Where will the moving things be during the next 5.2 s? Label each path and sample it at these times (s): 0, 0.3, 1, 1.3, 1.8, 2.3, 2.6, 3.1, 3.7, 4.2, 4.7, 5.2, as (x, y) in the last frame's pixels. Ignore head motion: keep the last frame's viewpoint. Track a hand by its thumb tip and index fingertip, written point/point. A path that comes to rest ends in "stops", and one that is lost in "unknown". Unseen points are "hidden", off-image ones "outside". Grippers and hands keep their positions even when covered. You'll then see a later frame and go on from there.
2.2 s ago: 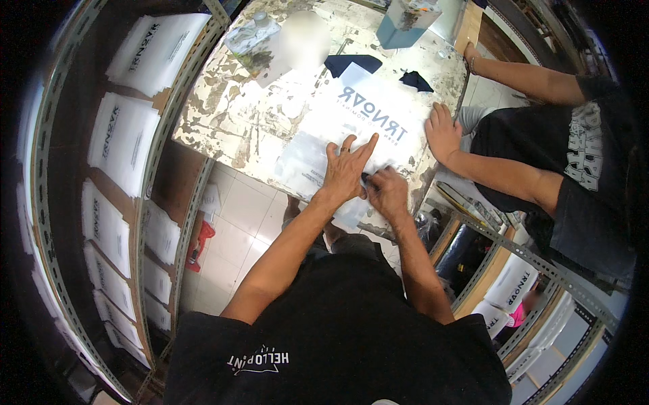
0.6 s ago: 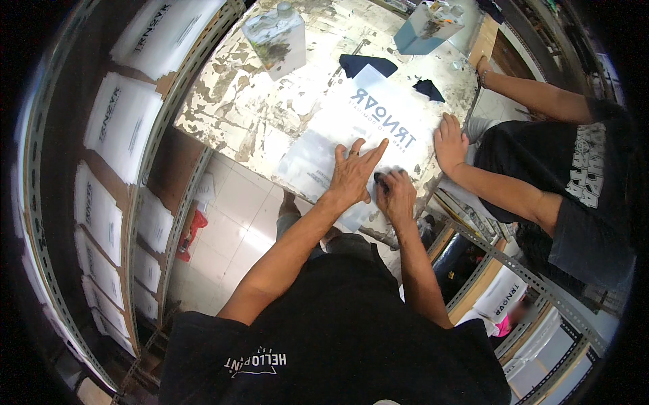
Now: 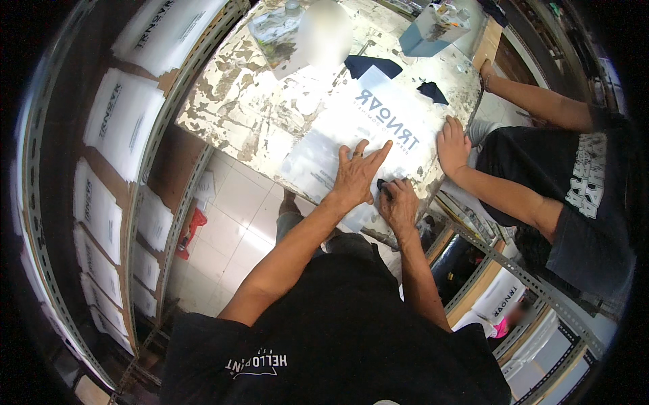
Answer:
small wadded dark rag: (383, 186) (382, 186) (383, 184) (377, 190) (385, 175) (389, 175) (389, 174) (376, 186) (376, 183) (378, 177) (384, 167) (374, 184)
right hand: (384, 189)/(384, 180) (384, 190)/(384, 182) (385, 188)/(385, 181) (381, 193)/(380, 186) (384, 186)/(383, 177) (389, 182)/(391, 177) (390, 182)/(391, 178) (377, 191)/(376, 186) (376, 189)/(376, 182) (378, 185)/(378, 177) (382, 171)/(384, 166) (377, 190)/(377, 184)

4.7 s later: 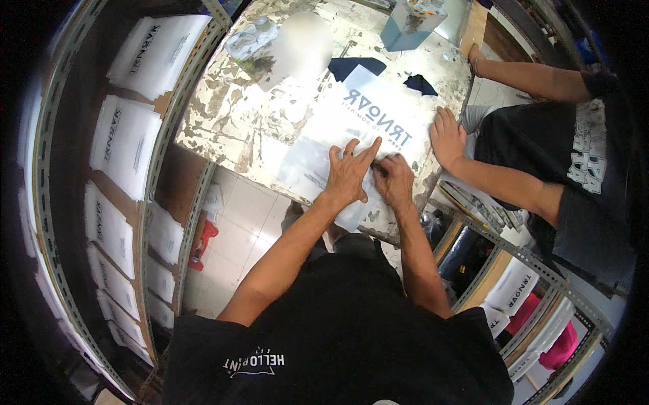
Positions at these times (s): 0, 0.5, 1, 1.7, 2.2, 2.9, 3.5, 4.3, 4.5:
small wadded dark rag: (378, 167) (370, 185) (376, 164) (375, 165) (377, 176) (378, 177) (380, 173) (375, 178) (368, 186)
right hand: (376, 171)/(378, 166) (373, 191)/(373, 185) (373, 168)/(372, 159) (373, 170)/(373, 162) (379, 183)/(376, 175) (379, 185)/(379, 178) (377, 184)/(377, 176) (376, 186)/(377, 180) (370, 192)/(369, 187)

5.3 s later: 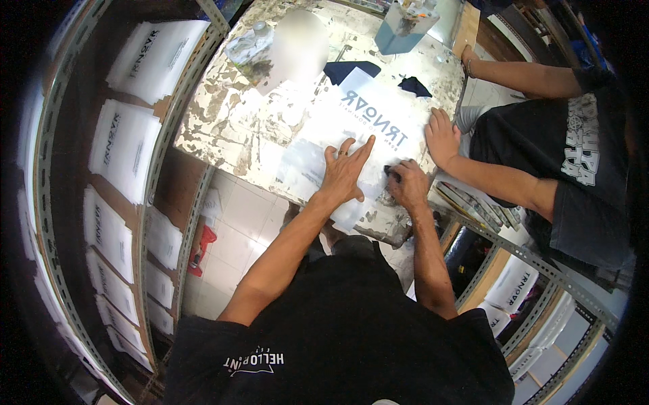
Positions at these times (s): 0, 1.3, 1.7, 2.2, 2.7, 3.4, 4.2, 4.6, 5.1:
frosted plastic bag printed TRNOVR: (349, 140) (348, 144) (348, 143) (352, 145) (354, 146) (348, 152) (426, 172) (415, 191) (395, 309)
small wadded dark rag: (390, 172) (354, 156) (347, 155) (345, 154) (332, 144) (378, 290) (278, 283) (251, 270) (246, 274)
left hand: (361, 197)/(372, 137) (333, 166)/(320, 115) (334, 166)/(320, 114) (326, 164)/(316, 114) (329, 164)/(319, 114) (375, 104)/(388, 98) (459, 122)/(460, 122) (460, 161)/(460, 162) (418, 281)/(443, 283)
right hand: (393, 179)/(391, 171) (357, 165)/(355, 158) (350, 163)/(349, 155) (347, 161)/(345, 154) (335, 152)/(331, 144) (375, 290)/(377, 292) (279, 280)/(277, 282) (253, 268)/(252, 269) (248, 270)/(246, 271)

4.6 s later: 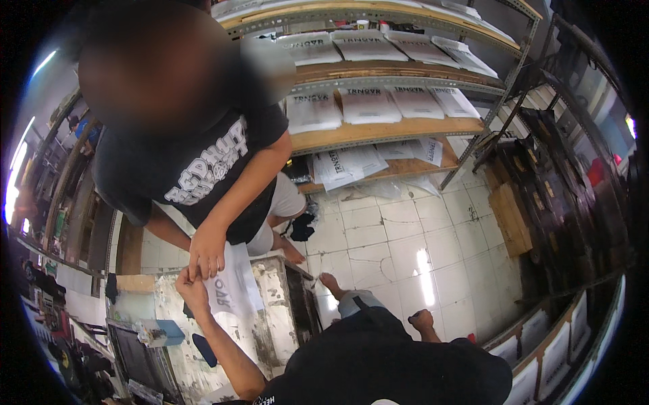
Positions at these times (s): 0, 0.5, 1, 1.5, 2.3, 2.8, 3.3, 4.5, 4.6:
frosted plastic bag printed TRNOVR: (231, 283) (284, 257) (284, 257) hidden hidden hidden hidden hidden hidden
frosted plastic bag printed TRNOVR: (348, 165) (348, 165) (348, 165) (348, 165) (352, 183) (297, 197) (204, 259) (268, 326) (268, 326)
small wadded dark rag: (414, 319) (419, 320) hidden hidden hidden (433, 318) (383, 246) (276, 220) (272, 222)
left hand: (197, 269)/(198, 268) (253, 263)/(242, 247) (263, 238)/(258, 234) (342, 195)/(336, 196) (323, 177)/(324, 178) (281, 206)/(280, 206) (199, 311)/(199, 308) (248, 385)/outside (246, 392)/outside
right hand: (410, 319)/(413, 318) (414, 322)/(418, 321) (418, 334)/(424, 336) (412, 344)/(416, 348) (414, 347)/(418, 350) (425, 318)/(429, 319) (379, 250)/(381, 249) (275, 226)/(273, 223) (268, 230)/(265, 227)

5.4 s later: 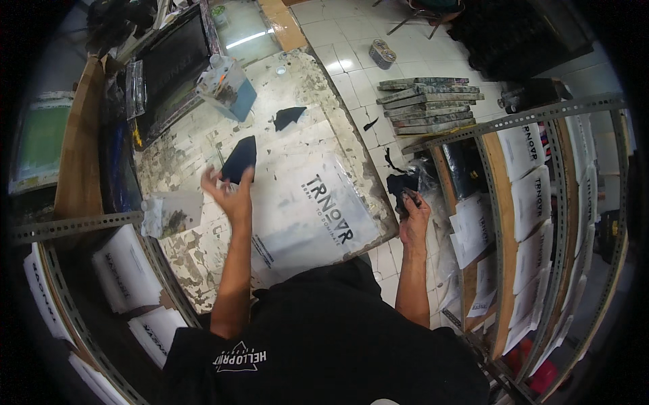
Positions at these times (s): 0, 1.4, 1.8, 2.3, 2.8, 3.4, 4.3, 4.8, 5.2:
small wadded dark rag: (411, 198) (282, 101) (266, 85) (291, 87) (292, 90) (299, 93) (328, 76) (391, 186) (359, 200)
plastic jug of blue liquid: (227, 89) (218, 98) (242, 110) (250, 112) (252, 114) (225, 118) (236, 95) (237, 103) (237, 103)
left hand: (246, 169)/(209, 169) (234, 110)/(212, 106) (244, 125)/(223, 111) (242, 132)/(225, 116) (251, 133)/(230, 117) (236, 125)/(231, 100) (249, 104)/(229, 95) (348, 195)/(313, 158) (356, 214)/(324, 163)
right hand: (403, 197)/(403, 190) (285, 107)/(286, 95) (280, 91)/(268, 77) (295, 92)/(291, 75) (297, 104)/(293, 80) (298, 100)/(294, 89) (328, 87)/(327, 77) (388, 190)/(389, 179) (364, 206)/(358, 196)

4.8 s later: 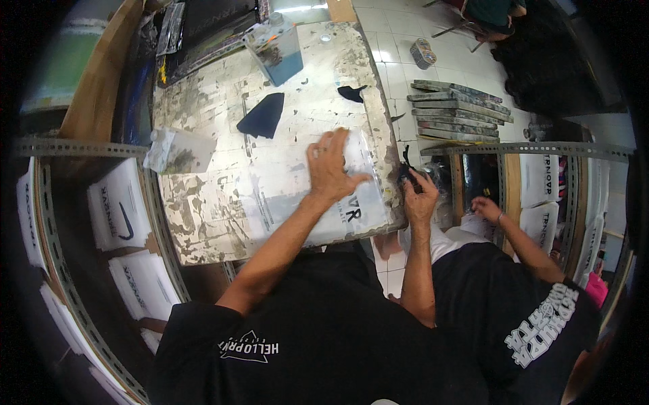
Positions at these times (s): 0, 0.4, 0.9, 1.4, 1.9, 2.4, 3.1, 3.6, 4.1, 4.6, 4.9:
small wadded dark rag: (410, 177) (375, 184) (371, 160) (370, 151) (371, 177) (369, 163) (370, 152) (364, 125) (371, 151) (377, 124) (377, 173)
left hand: (365, 175)/(340, 129) (368, 197)/(349, 138) (369, 196)/(351, 135) (369, 196)/(351, 136) (368, 193)/(350, 136) (371, 198)/(352, 136) stops
right hand: (405, 180)/(410, 169) (377, 191)/(374, 179) (375, 173)/(372, 161) (371, 161)/(370, 152) (374, 181)/(372, 173) (372, 163)/(370, 156) (371, 153)/(370, 146) (366, 129)/(367, 122) (373, 156)/(372, 147) (378, 133)/(378, 125) (380, 182)/(379, 172)

